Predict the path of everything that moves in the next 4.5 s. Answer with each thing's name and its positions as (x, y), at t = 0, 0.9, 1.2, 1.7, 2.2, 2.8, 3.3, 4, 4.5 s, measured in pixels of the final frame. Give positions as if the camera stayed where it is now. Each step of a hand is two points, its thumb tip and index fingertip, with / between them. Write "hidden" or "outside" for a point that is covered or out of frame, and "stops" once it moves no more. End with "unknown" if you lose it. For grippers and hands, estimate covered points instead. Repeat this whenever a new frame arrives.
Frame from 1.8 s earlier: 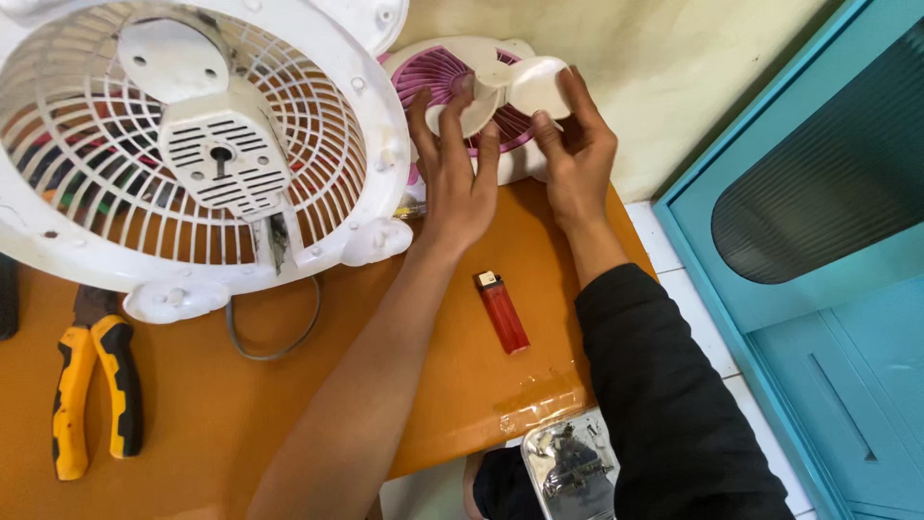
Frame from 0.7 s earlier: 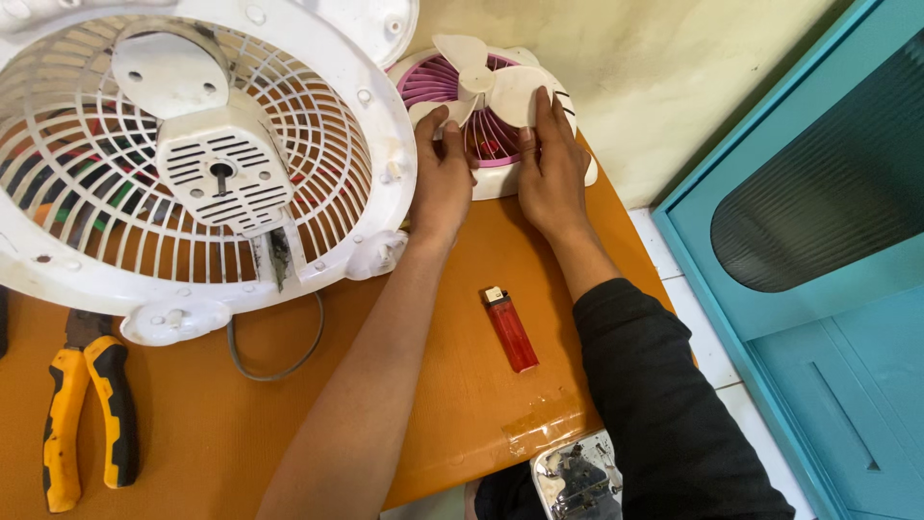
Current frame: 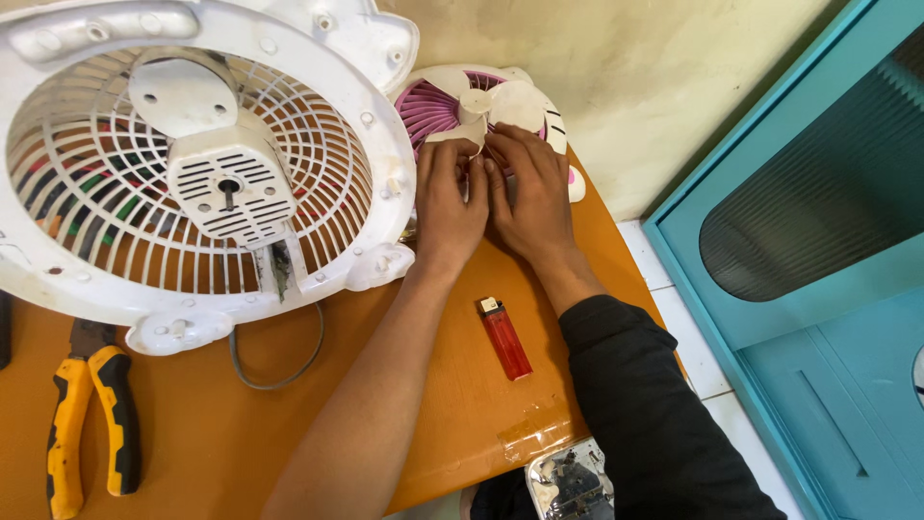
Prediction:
white three-blade fan propeller: (475, 104) (201, 151) stops
white cat-shaped fan housing: (228, 186) (228, 186) (260, 200) (280, 180) (281, 177) (286, 181) (269, 180) (276, 173) (282, 167)
clear and yellow screwdriver: (398, 244) (398, 244) (398, 244) (398, 244) (398, 244) (402, 245) (406, 245) (362, 233) (244, 258)
left hand: (479, 161)/(472, 149) (255, 252)/(240, 220) (176, 252)/(120, 217) (212, 249)/(141, 201) (220, 250)/(187, 221) (254, 272)/(203, 219) (323, 294)/(317, 270) (243, 249)/(129, 199) (291, 258)/(167, 183)
right hand: (490, 165)/(491, 138) (275, 231)/(269, 215) (205, 241)/(211, 233) (216, 252)/(219, 243) (238, 245)/(242, 239) (446, 223)/(461, 203) (417, 241)/(427, 227) (436, 268)/(465, 234) (315, 256)/(335, 224)

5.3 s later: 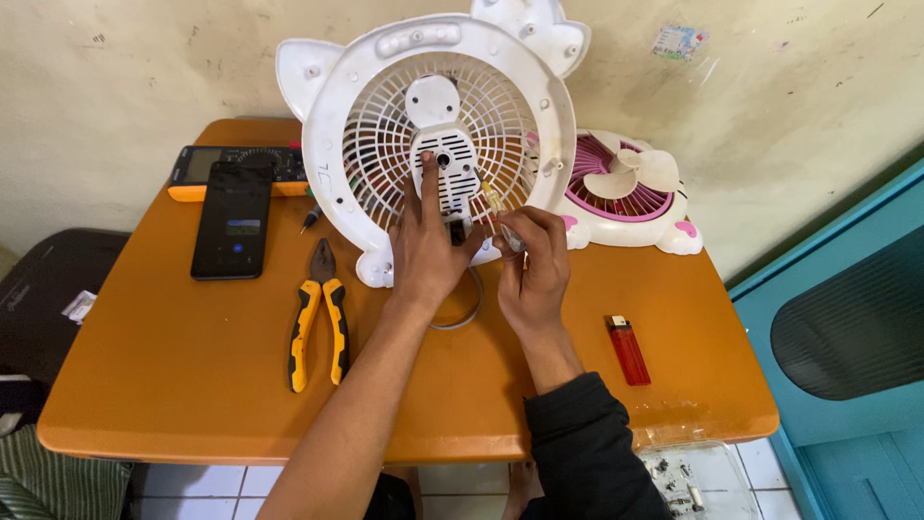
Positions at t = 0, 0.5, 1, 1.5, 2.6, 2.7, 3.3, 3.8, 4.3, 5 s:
white cat-shaped fan housing: (443, 160) (461, 168) (471, 177) (470, 178) (472, 175) stops
clear and yellow screwdriver: (495, 207) (495, 209) (506, 220) (502, 215) (501, 203) (503, 198) (502, 188) (504, 185) (508, 191) (504, 195)
left hand: (486, 231)/(424, 154) (491, 241)/(444, 165) (485, 245)/(419, 171) (450, 236)/(426, 165) (468, 233)/(424, 169) (465, 230)/(426, 169) (482, 240)/(428, 173) (479, 234)/(430, 170) (454, 227)/(435, 168) (463, 232)/(430, 174)
right hand: (502, 236)/(503, 215) (497, 229)/(500, 208) (507, 236)/(502, 229) (520, 230)/(501, 211) (506, 196)/(493, 201) (501, 189)/(482, 196) (505, 209)/(506, 202) (502, 193)/(505, 193) (518, 178)/(501, 186) (504, 182)/(489, 196)

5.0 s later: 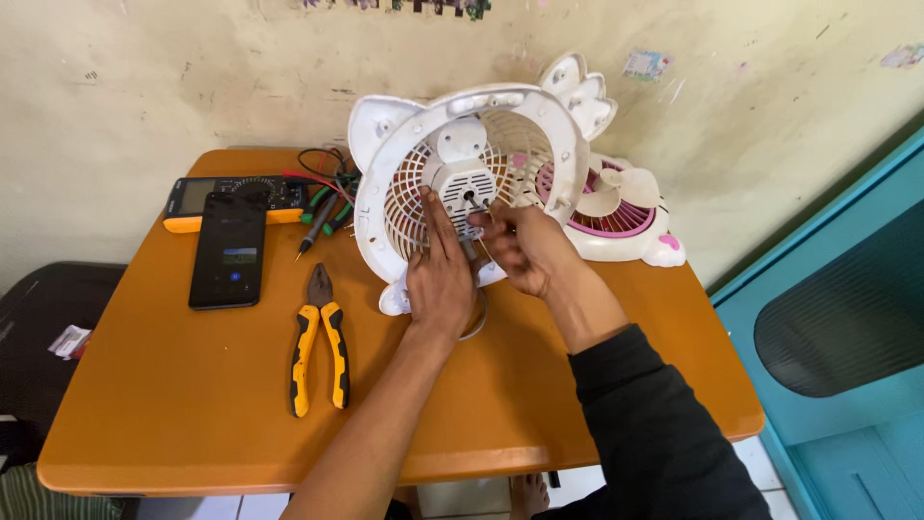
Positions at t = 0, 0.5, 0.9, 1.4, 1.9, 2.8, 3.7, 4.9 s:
clear and yellow screwdriver: (495, 217) (505, 220) (498, 213) (499, 218) (504, 225) (497, 219) (515, 222) (510, 223)
right hand: (495, 205)/(481, 219) (508, 209)/(493, 211) (497, 224)/(502, 247) (501, 215)/(497, 221) (506, 204)/(488, 217) (498, 218)/(504, 233) (512, 209)/(495, 221) (510, 212)/(495, 216)

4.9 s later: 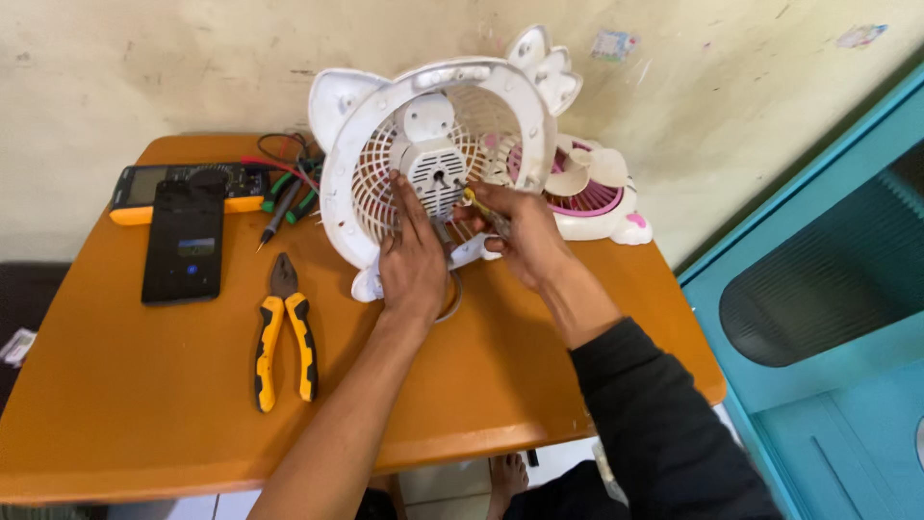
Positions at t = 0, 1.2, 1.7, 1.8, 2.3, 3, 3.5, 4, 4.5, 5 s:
clear and yellow screwdriver: (481, 208) (480, 209) (474, 206) (476, 210) (475, 202) (485, 205) (488, 220) (471, 214) (458, 205) (455, 211)
left hand: (424, 244)/(395, 187) (427, 240)/(396, 184) (432, 243)/(395, 188) (427, 244)/(396, 187) (427, 247)/(395, 186) (446, 243)/(395, 187) (446, 256)/(392, 190) (447, 245)/(390, 183) (445, 240)/(379, 176) (442, 244)/(383, 177)
right hand: (481, 197)/(465, 202) (472, 219)/(472, 216) (464, 217)/(474, 218) (465, 210)/(470, 210) (477, 220)/(473, 194) (477, 202)/(492, 200) (480, 221)/(504, 222) (458, 232)/(472, 217) (463, 236)/(470, 225) (456, 237)/(467, 225)

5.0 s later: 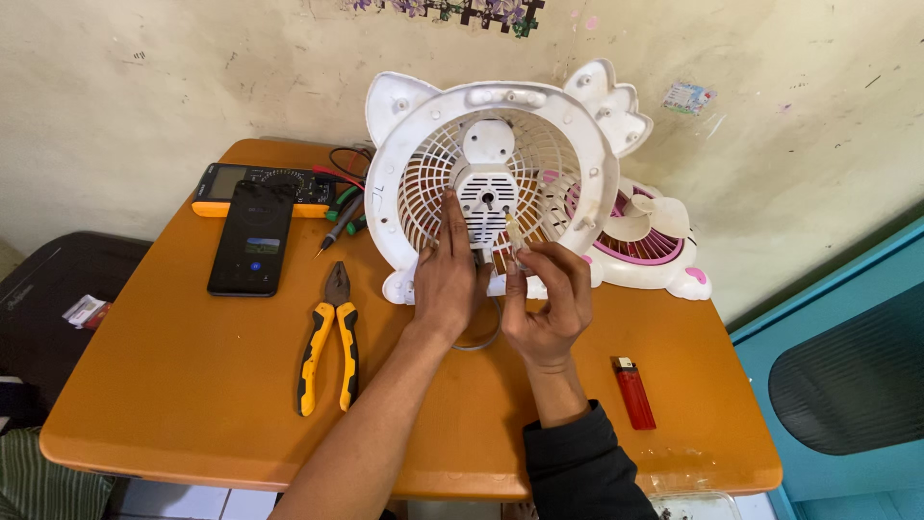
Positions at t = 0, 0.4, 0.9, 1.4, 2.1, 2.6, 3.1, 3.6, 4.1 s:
right hand: (512, 263)/(526, 253) (530, 254)/(555, 243) (535, 253)/(556, 240) (536, 252)/(553, 234) (522, 253)/(541, 230) (536, 249)/(555, 224) (534, 245)/(558, 233) (523, 248)/(542, 233) (524, 246)/(545, 235)

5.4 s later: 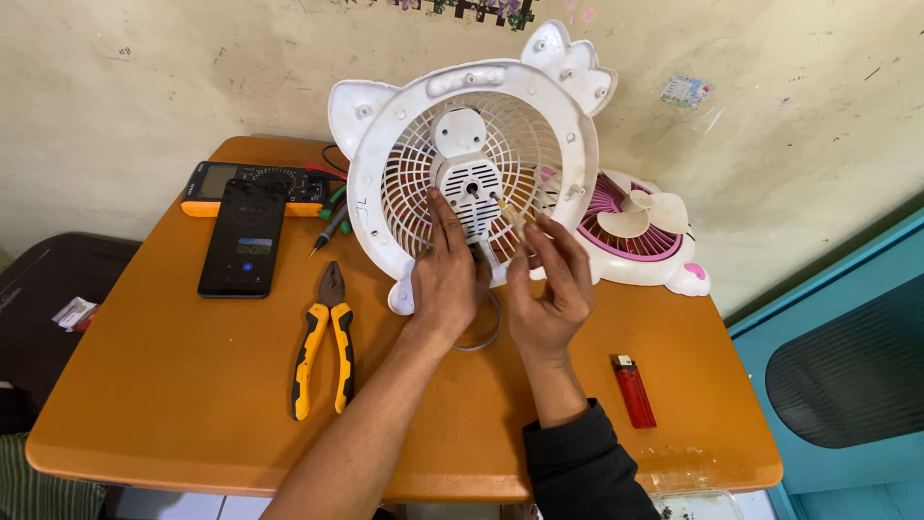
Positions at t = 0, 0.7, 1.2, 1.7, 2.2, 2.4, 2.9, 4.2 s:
right hand: (515, 248)/(532, 226) (523, 248)/(539, 222) (536, 246)/(552, 230) (526, 247)/(543, 229) (524, 243)/(545, 223) (519, 244)/(542, 222) (513, 249)/(530, 230) (525, 241)/(550, 216)

